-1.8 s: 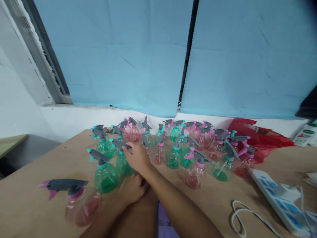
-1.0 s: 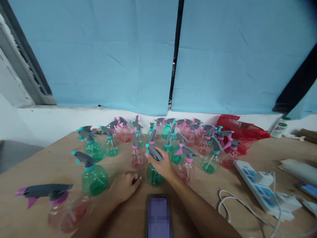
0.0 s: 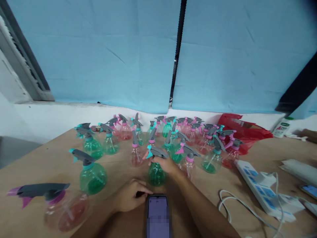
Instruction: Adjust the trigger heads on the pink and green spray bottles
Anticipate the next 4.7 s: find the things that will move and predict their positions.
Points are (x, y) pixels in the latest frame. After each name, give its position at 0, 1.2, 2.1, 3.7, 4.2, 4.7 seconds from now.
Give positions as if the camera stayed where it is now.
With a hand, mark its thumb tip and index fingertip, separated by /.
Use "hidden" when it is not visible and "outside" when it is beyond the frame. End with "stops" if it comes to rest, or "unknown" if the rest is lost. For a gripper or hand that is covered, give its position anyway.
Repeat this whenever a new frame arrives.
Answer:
green spray bottle with teal trigger: (157, 170) (155, 170) (154, 169) (106, 162) (105, 160) (105, 160)
green spray bottle with teal trigger: (92, 175) (92, 175) (92, 175) (92, 175) (88, 178) (124, 158)
left hand: (149, 194)/(156, 198) (141, 185)/(142, 192) (140, 186)/(138, 193) unknown
right hand: (152, 158)/(147, 158) (151, 159)/(148, 160) (151, 157)/(148, 157) (113, 148)/(114, 142) (75, 162)/(88, 160) (127, 128)/(128, 132)

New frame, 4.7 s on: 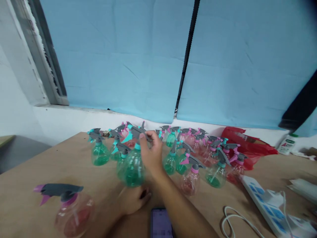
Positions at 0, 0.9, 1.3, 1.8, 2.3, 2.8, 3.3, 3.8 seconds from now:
green spray bottle with teal trigger: (134, 163) (156, 176) stops
right hand: (142, 136)/(141, 139) (151, 164)/(149, 163) (151, 163)/(150, 162) (153, 161)/(149, 161) (152, 166)/(147, 161) (152, 164)/(148, 161) (152, 164)/(147, 161) (152, 164)/(150, 166)

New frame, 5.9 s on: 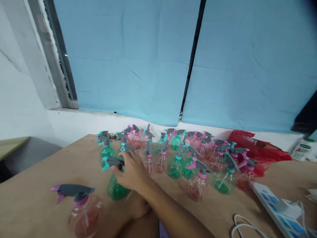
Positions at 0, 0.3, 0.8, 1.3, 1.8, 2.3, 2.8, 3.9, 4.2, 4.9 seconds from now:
pink spray bottle with pink trigger: (84, 212) (84, 212) (83, 211) (149, 171) (165, 175) (168, 174) (163, 177) (164, 181) stops
right hand: (114, 167)/(118, 159) (84, 192)/(97, 179) (84, 200)/(93, 192) (162, 145)/(158, 149) (160, 161)/(161, 151) (160, 160)/(158, 155) (159, 162)/(159, 166) (162, 171)/(158, 170) (163, 170)/(160, 170) (162, 171)/(156, 169)

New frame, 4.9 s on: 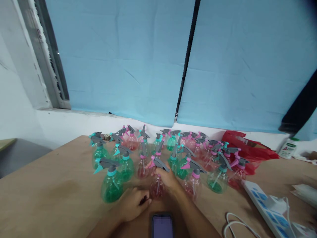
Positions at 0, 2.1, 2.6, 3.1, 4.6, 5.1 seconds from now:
pink spray bottle with pink trigger: (158, 183) (87, 208) (82, 211) (86, 208) stops
pink spray bottle with pink trigger: (193, 183) (193, 183) (193, 183) (193, 183) (157, 182) (160, 185)
right hand: (156, 172)/(150, 170) (83, 190)/(84, 184) (83, 198)/(85, 189) (153, 157)/(149, 157) (152, 171)/(153, 171) (150, 173)/(148, 165)

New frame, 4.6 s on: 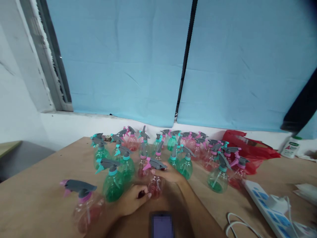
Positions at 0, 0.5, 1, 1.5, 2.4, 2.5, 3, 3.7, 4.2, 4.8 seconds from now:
pink spray bottle with pink trigger: (156, 181) (158, 184) (158, 181) (157, 180) (158, 180) (159, 180) (159, 181) (175, 180) (192, 180) (193, 180)
left hand: (152, 194)/(144, 200) (152, 195)/(145, 202) (149, 199)/(142, 204) (147, 205)/(141, 209) stops
right hand: (151, 171)/(152, 171) (149, 172)/(147, 165) (156, 170)/(148, 165) (156, 171)/(148, 166) (155, 170)/(148, 164) (155, 169)/(148, 163) (153, 168)/(148, 162) (176, 165)/(177, 168) (193, 166)/(191, 167) (191, 152)/(189, 156)

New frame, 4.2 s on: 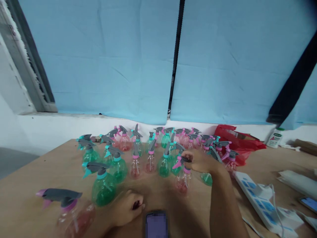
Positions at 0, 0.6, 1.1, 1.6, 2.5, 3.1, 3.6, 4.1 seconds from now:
green spray bottle with teal trigger: (177, 163) (178, 162) (179, 137) (143, 173) (149, 183) (151, 182) stops
right hand: (185, 163)/(184, 165) (184, 150)/(183, 153) (192, 136)/(192, 131) (149, 152)/(149, 151) (144, 171)/(138, 165) (148, 170)/(143, 168) (149, 168)/(145, 168) (149, 167)/(145, 166)

